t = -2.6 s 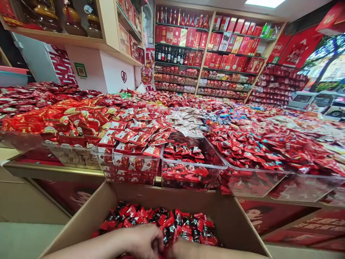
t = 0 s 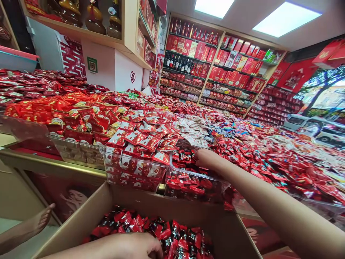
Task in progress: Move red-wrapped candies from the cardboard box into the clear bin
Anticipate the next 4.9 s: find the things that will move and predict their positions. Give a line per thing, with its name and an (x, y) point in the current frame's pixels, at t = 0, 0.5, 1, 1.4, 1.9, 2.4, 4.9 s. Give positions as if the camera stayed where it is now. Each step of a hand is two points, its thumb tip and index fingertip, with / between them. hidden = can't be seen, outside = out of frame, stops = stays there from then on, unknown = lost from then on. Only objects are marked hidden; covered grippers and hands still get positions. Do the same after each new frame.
red and black wrapped candies: hidden hidden (161, 242) (173, 219) (171, 220) (176, 227) hidden
right hand: (199, 162)/(199, 161) outside (168, 255)/(167, 254) (180, 210)/(181, 220) (179, 223)/(174, 215) (183, 237)/(178, 235) (168, 248)/(170, 247)

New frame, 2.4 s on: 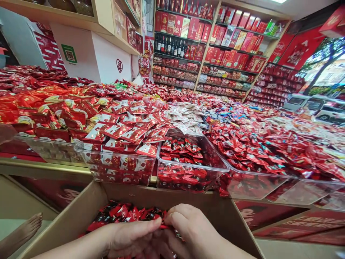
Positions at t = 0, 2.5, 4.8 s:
red and black wrapped candies: hidden (157, 239) (180, 149)
left hand: (161, 217)/(173, 253) (153, 255)/(160, 234) outside/(147, 246)
right hand: (170, 233)/(165, 231) (161, 240)/(164, 238) (183, 147)/(184, 146)

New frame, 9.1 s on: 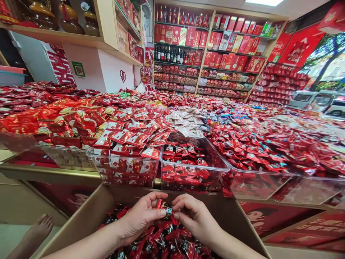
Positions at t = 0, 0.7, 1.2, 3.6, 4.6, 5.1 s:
red and black wrapped candies: (165, 209) (167, 211) (167, 224) hidden hidden hidden
left hand: (167, 212)/(168, 196) (165, 207)/(165, 199) (165, 210)/(165, 215) (156, 254)/(165, 240) (168, 209)/(174, 219) (164, 201)/(175, 205)
right hand: (177, 215)/(174, 212) (175, 239)/(171, 213) (176, 231)/(172, 228) unknown

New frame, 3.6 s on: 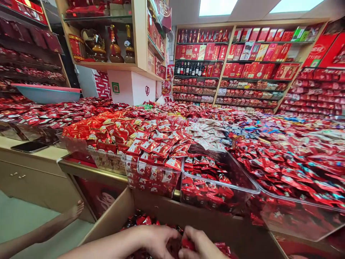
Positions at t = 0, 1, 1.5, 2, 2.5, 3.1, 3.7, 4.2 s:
red and black wrapped candies: hidden (195, 217) (192, 217) (190, 217) (192, 227) (188, 240) hidden hidden
left hand: outside/(185, 256) (190, 221)/(196, 234) (186, 212)/(197, 218) (191, 226)/(191, 212) (190, 222)/(197, 223) (185, 223)/(187, 209) (178, 208)/(192, 231) (182, 216)/(192, 241)

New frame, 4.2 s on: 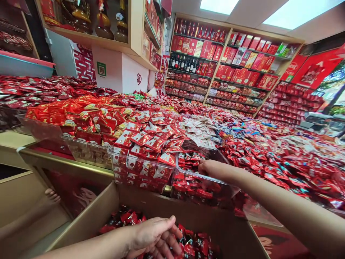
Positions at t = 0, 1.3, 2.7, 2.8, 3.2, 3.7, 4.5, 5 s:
red and black wrapped candies: hidden hidden hidden hidden (179, 231) (185, 228) (179, 226) (176, 224)
left hand: (173, 214)/(182, 238) (178, 228)/(182, 248) outside outside (184, 255)/(186, 234) (186, 234)/(186, 211) (179, 220)/(180, 205) (178, 223)/(179, 208)
right hand: (202, 182)/(206, 178) (203, 177)/(204, 177) outside outside (176, 231)/(180, 227) (189, 212)/(191, 223) (186, 248)/(184, 236) (184, 247)/(182, 232)

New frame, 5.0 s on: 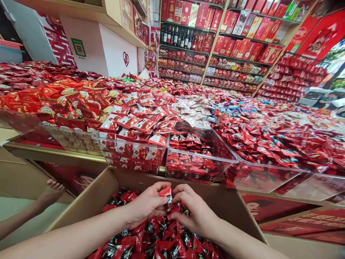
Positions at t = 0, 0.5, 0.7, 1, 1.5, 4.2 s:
red and black wrapped candies: (169, 199) (171, 208) (194, 169) (203, 138) hidden hidden
left hand: (170, 198)/(172, 186) (163, 185)/(173, 197) (163, 186)/(171, 199) (165, 192)/(171, 207) (168, 201)/(170, 215) unknown
right hand: (176, 218)/(174, 205) (186, 219)/(184, 219) (207, 180)/(205, 180) (203, 137)/(207, 140) (208, 154)/(206, 157) (177, 164)/(181, 163)

